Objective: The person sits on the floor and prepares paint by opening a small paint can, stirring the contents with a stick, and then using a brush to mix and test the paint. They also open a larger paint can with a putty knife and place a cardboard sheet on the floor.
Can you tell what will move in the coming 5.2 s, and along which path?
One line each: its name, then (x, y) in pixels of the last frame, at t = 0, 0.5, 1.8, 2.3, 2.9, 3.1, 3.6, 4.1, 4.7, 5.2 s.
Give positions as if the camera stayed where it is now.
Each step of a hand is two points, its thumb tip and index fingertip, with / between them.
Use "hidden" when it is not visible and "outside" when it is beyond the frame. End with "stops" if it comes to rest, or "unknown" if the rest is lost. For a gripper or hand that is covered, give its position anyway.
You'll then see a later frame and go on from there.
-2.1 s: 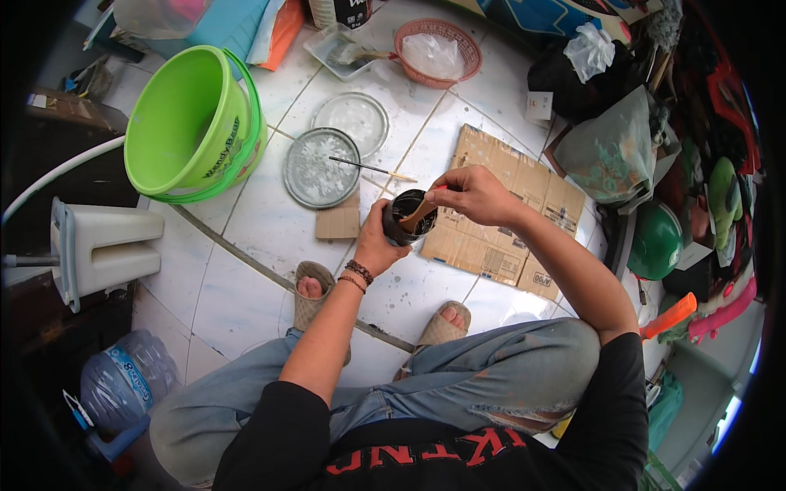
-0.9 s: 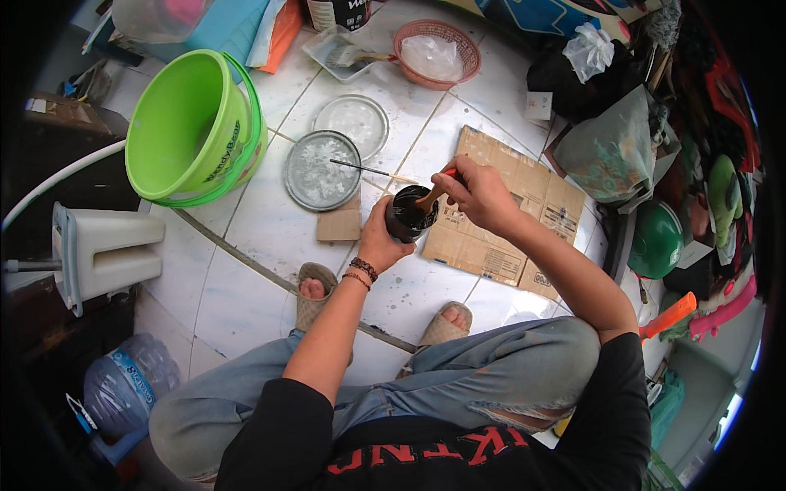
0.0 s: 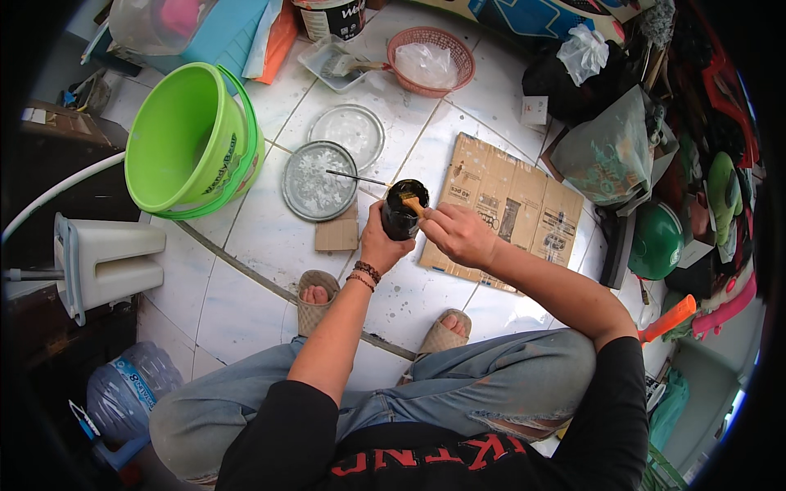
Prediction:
small black paint can: (404, 209) (413, 220) (420, 217) (411, 214) (402, 231) stops
wooden-handled paintbrush: (415, 206) (427, 212) (442, 206) (449, 189) (480, 138) (479, 139) (445, 150) (439, 148) (471, 165) (463, 165)
left hand: (412, 240)/(388, 203) (420, 250)/(394, 209) (420, 246)/(396, 203) (421, 240)/(387, 199) (401, 255)/(369, 212) (377, 261)/(363, 227) (399, 293)/(383, 249) (401, 307)/(383, 250) (400, 306)/(381, 250) unknown
right hand: (434, 236)/(431, 228) (432, 192)/(435, 191) (458, 186)/(457, 185) (493, 165)/(487, 174) (510, 170)/(497, 159) (499, 176)/(484, 162) (480, 159)/(457, 168) (475, 155)/(453, 172) (509, 166)/(484, 192) (504, 166)/(481, 194)

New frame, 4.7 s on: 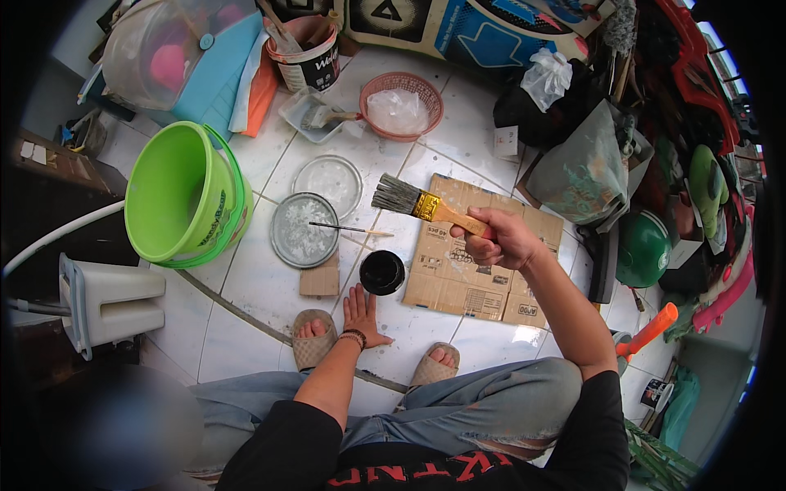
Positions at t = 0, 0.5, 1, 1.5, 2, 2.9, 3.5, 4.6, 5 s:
wooden-handled paintbrush: (436, 210) (428, 211) (445, 226) (496, 255) (502, 263) (415, 195) (490, 220) (513, 355) (498, 337)
right hand: (472, 207)/(450, 234) (467, 208)/(448, 236) (471, 215)/(460, 245) (485, 228)/(477, 253) (490, 234)/(484, 254) (443, 209)/(440, 203) (503, 233)/(507, 225) (526, 385)/(522, 378) (514, 369)/(506, 362)

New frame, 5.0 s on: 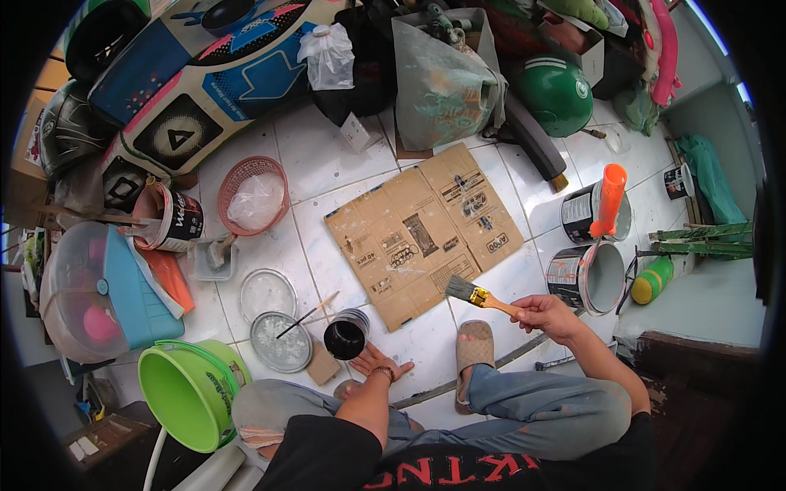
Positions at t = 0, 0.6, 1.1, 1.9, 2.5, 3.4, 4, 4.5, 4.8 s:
wooden-handled paintbrush: (485, 298) (535, 285) (503, 260) (500, 267) (422, 230) (195, 461) outside (178, 465) (183, 416)
clear bottle with a plastic wrap: (327, 56) (327, 56) (327, 56) (327, 56) (327, 56) (327, 56) (335, 49) (270, 11) (258, 216)
left hand: (415, 366)/(360, 342) (412, 366)/(357, 338) (402, 369)/(353, 339) (396, 369)/(357, 339) (457, 305)/(444, 322) (230, 479)/(226, 467) outside (212, 482)/(229, 489) (219, 442)/(233, 456)
right hand: (519, 313)/(511, 309) (536, 309)/(533, 305) (506, 281)/(506, 277) (508, 289)/(507, 283) (455, 265)/(447, 254) (354, 58)/(358, 54) (319, 15)/(343, 12) outside (223, 165)/(248, 140)

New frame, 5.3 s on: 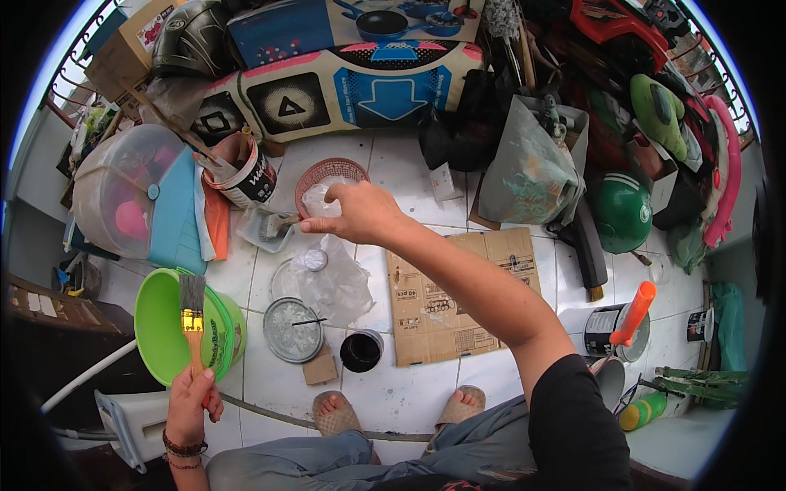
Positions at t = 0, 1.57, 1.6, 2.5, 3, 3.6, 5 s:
wooden-handled paintbrush: (193, 327) (141, 429) (141, 421) (200, 251) (232, 243) (178, 266) (212, 383)
black plastic bag: (454, 141) (458, 142) (456, 136) (443, 355) (413, 404) (362, 409) (384, 402)
left hand: (207, 371)/(208, 383) (167, 456)/(173, 467) (165, 451)/(172, 462) (212, 302)/(222, 314) (240, 275)/(249, 289) (190, 300)/(204, 320) (265, 433)/(247, 436)
right hand: (317, 229)/(341, 203) (454, 92)/(457, 96) (454, 88)/(457, 91) (455, 364)/(477, 361) (419, 454)/(435, 444) (356, 455)/(378, 448) (449, 389)/(433, 374)

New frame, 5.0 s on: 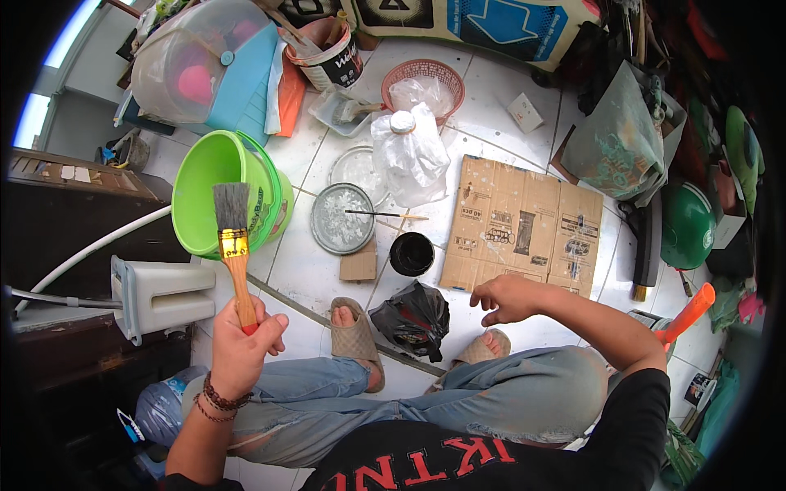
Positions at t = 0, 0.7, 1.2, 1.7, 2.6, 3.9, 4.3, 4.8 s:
wooden-handled paintbrush: (235, 252) (352, 296) (340, 296) (351, 311) (354, 315) (257, 179) (251, 159) (393, 218)
black plastic bag: (411, 319) (417, 317) (413, 314) (408, 316) (404, 314) (396, 315) stops
left hand: (278, 320)/(257, 319) (395, 325)/(380, 324) (381, 325)/(367, 325) (376, 327)/(377, 332) (385, 321)/(393, 324) (260, 227)/(252, 222) (262, 210)/(260, 208) (351, 252)/(345, 238)
right hand: (481, 324)/(470, 304) (450, 303)/(449, 296) (456, 298)/(459, 294) (442, 313)/(439, 297) (440, 325)/(434, 285) (536, 244)/(532, 246) (547, 290)/(541, 300) (590, 470)/(567, 473)

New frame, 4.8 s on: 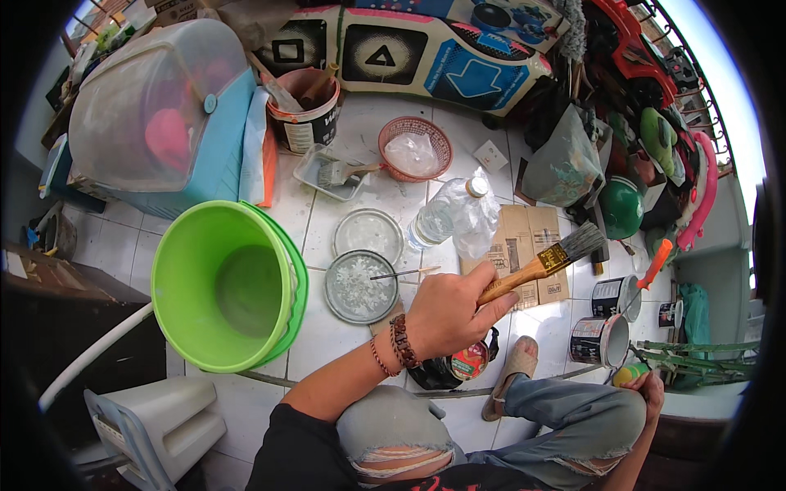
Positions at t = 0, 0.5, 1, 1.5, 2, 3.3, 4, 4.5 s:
wooden-handled paintbrush: (544, 263) (493, 215) (336, 221) (169, 395) hidden (470, 264) (464, 287) (458, 285)
putty knife with a dark handle: hidden hidden hidden hidden hidden (571, 312) (593, 347) (570, 351)
left hand: (511, 299)/(486, 291) (482, 270)/(461, 279) (337, 287)/(333, 315) (205, 459)/(223, 476) outside (444, 300)/(427, 290) (434, 303)/(435, 288) (427, 303)/(429, 277)
right hand: (652, 371)/(639, 384) (554, 385)/(558, 356) (555, 282)/(552, 261) (584, 161)/(584, 157) (584, 161)/(587, 156) (578, 342)/(578, 322) (602, 361)/(603, 353) (590, 339)/(582, 334)

